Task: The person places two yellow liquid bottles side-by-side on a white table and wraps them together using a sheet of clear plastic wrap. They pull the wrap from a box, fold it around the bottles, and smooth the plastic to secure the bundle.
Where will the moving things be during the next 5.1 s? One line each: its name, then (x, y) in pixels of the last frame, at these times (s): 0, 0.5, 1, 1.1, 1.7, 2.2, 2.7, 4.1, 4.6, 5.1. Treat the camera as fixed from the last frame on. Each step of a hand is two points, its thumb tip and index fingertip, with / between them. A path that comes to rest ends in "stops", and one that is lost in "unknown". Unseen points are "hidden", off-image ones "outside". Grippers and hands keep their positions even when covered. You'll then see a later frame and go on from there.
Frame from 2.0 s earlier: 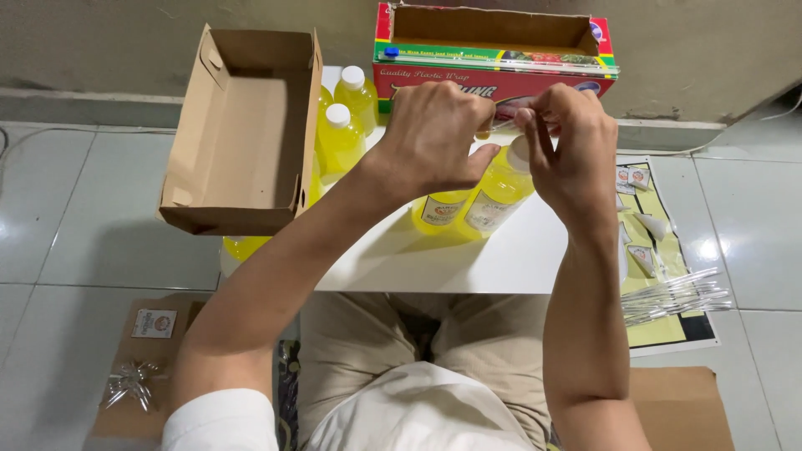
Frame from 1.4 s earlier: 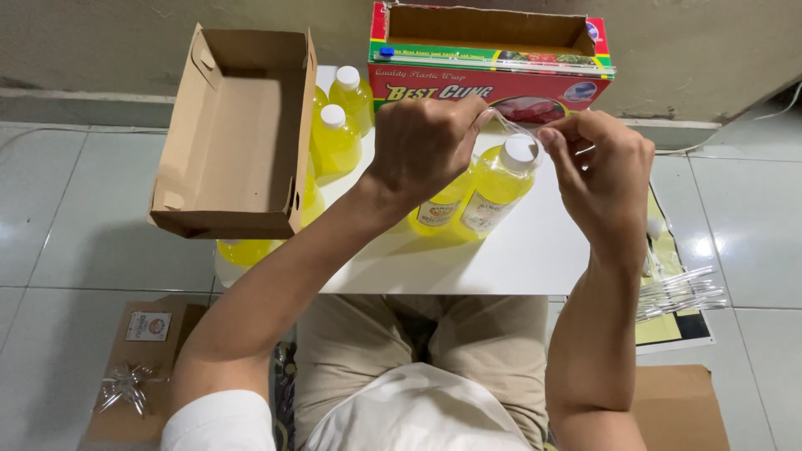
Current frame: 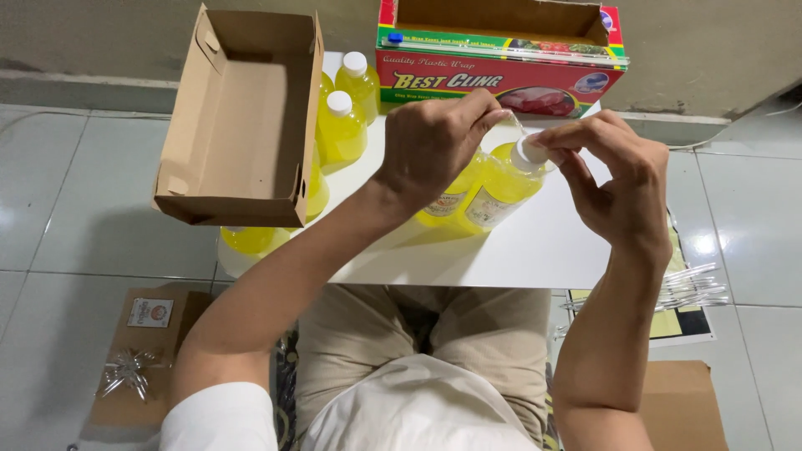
sheet of clear plastic wrap: (518, 129) (515, 137) (510, 150) (512, 147) (511, 148) (504, 148) (511, 153) (506, 135) (504, 131) (505, 129)
left hand: (502, 112)/(485, 120) (492, 137)/(483, 136) (489, 159)/(483, 144) (483, 161)/(483, 144) (483, 149)/(485, 135) (475, 168)/(470, 164) (487, 152)/(479, 152) (482, 133)/(480, 129) (479, 133)/(480, 121) (483, 131)/(482, 128)
right hand: (545, 150)/(546, 143) (533, 162)/(538, 134) (536, 163)/(539, 140) (535, 161)/(538, 145) (532, 169)/(532, 169) (499, 189)/(503, 165) (522, 177)/(524, 170) (534, 144)/(533, 134) (521, 139)/(531, 129) (525, 135)/(533, 128)

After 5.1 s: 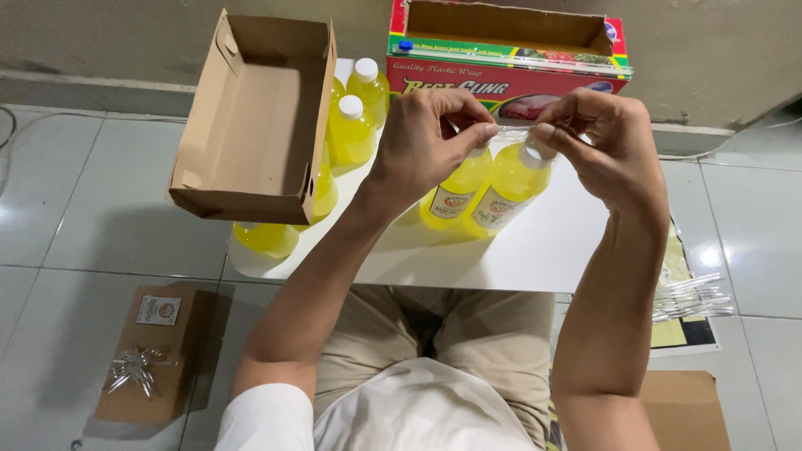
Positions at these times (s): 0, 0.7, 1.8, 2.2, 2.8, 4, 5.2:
yellow liquid bottle with white cap: (456, 188) (456, 188) (456, 188) (456, 188) (456, 188) (456, 188) (456, 171)
sheet of clear plastic wrap: (514, 130) (509, 129) (506, 135) (512, 139) (558, 148) (539, 144) (505, 143)
left hand: (492, 132)/(491, 129) (483, 126)/(483, 129) (460, 114)/(454, 82) (452, 120)/(455, 90) (560, 177)/(562, 138) (548, 178)/(578, 76) (482, 208)/(450, 122)
right hand: (533, 137)/(542, 130) (531, 131)/(535, 126) (560, 121)/(549, 117) (588, 138)/(583, 132) (562, 150)/(558, 149) (550, 153)/(557, 123) (581, 186)/(562, 125)

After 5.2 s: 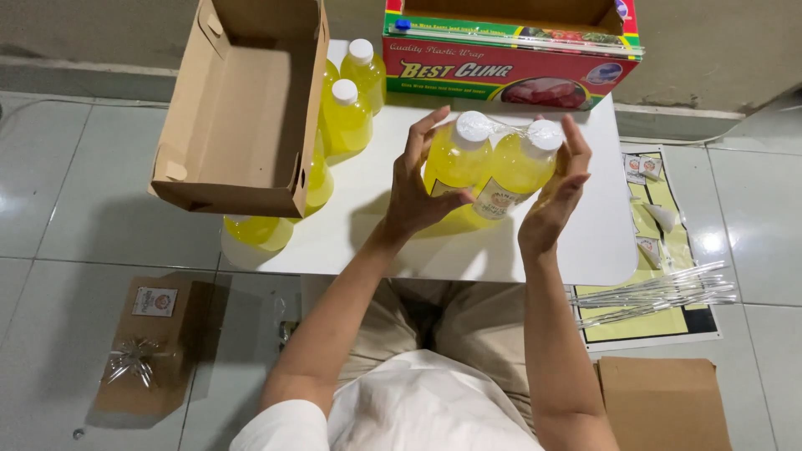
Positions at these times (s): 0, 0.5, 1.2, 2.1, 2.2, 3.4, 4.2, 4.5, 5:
yellow liquid bottle with white cap: (454, 164) (456, 168) (460, 170) (453, 170) (452, 171) (449, 158) (451, 157) (437, 153) (407, 150)
yellow liquid bottle with white cap: (514, 172) (518, 173) (524, 169) (513, 177) (513, 180) (509, 168) (511, 168) (497, 167) (461, 168)
sheet of clear plastic wrap: (505, 134) (509, 138) (516, 134) (501, 140) (501, 144) (500, 130) (501, 128) (483, 126) (447, 123)
left hand: (481, 203)/(448, 112) (489, 212)/(465, 165) (421, 174)/(458, 153) (419, 177)/(443, 179) (415, 172)/(443, 184) (441, 162)/(445, 82) (425, 169)/(424, 132) (409, 168)/(412, 140) (384, 169)/(374, 133)
right hand: (584, 179)/(565, 114) (573, 175)/(529, 157) (573, 174)/(526, 154) (538, 187)/(520, 163) (536, 187)/(521, 160) (583, 172)/(569, 76) (557, 182)/(529, 157) (550, 183)/(519, 162) (518, 175)/(496, 131)

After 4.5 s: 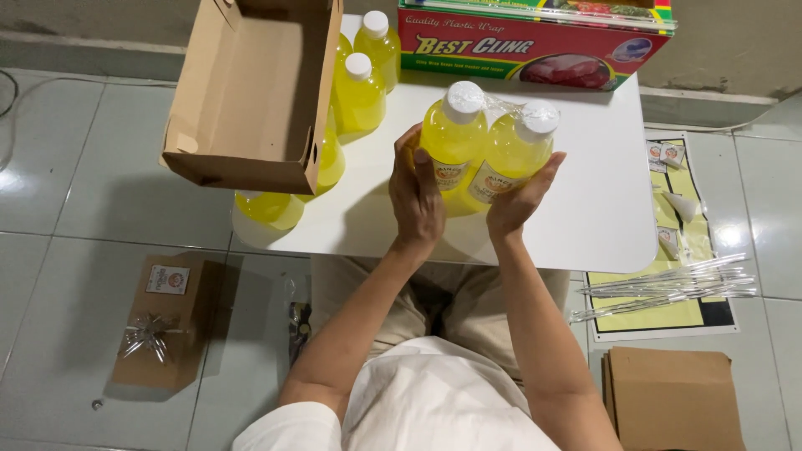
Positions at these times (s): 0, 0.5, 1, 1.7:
yellow liquid bottle with white cap: (451, 138) (420, 134) (406, 135) (406, 135)
yellow liquid bottle with white cap: (513, 154) (477, 153) (449, 161) (449, 161)
sheet of clear plastic wrap: (500, 110) (463, 105) stops
open brown cardboard box: (257, 83) (257, 83) (257, 83) (277, 94)
left hand: (422, 153)/(425, 124) (396, 154)/(385, 116) (360, 242)/(348, 193) (374, 244)/(345, 193)
right hand: (567, 171)/(535, 150) (535, 162)/(513, 116) (377, 155)/(383, 125) (328, 196)/(316, 179)

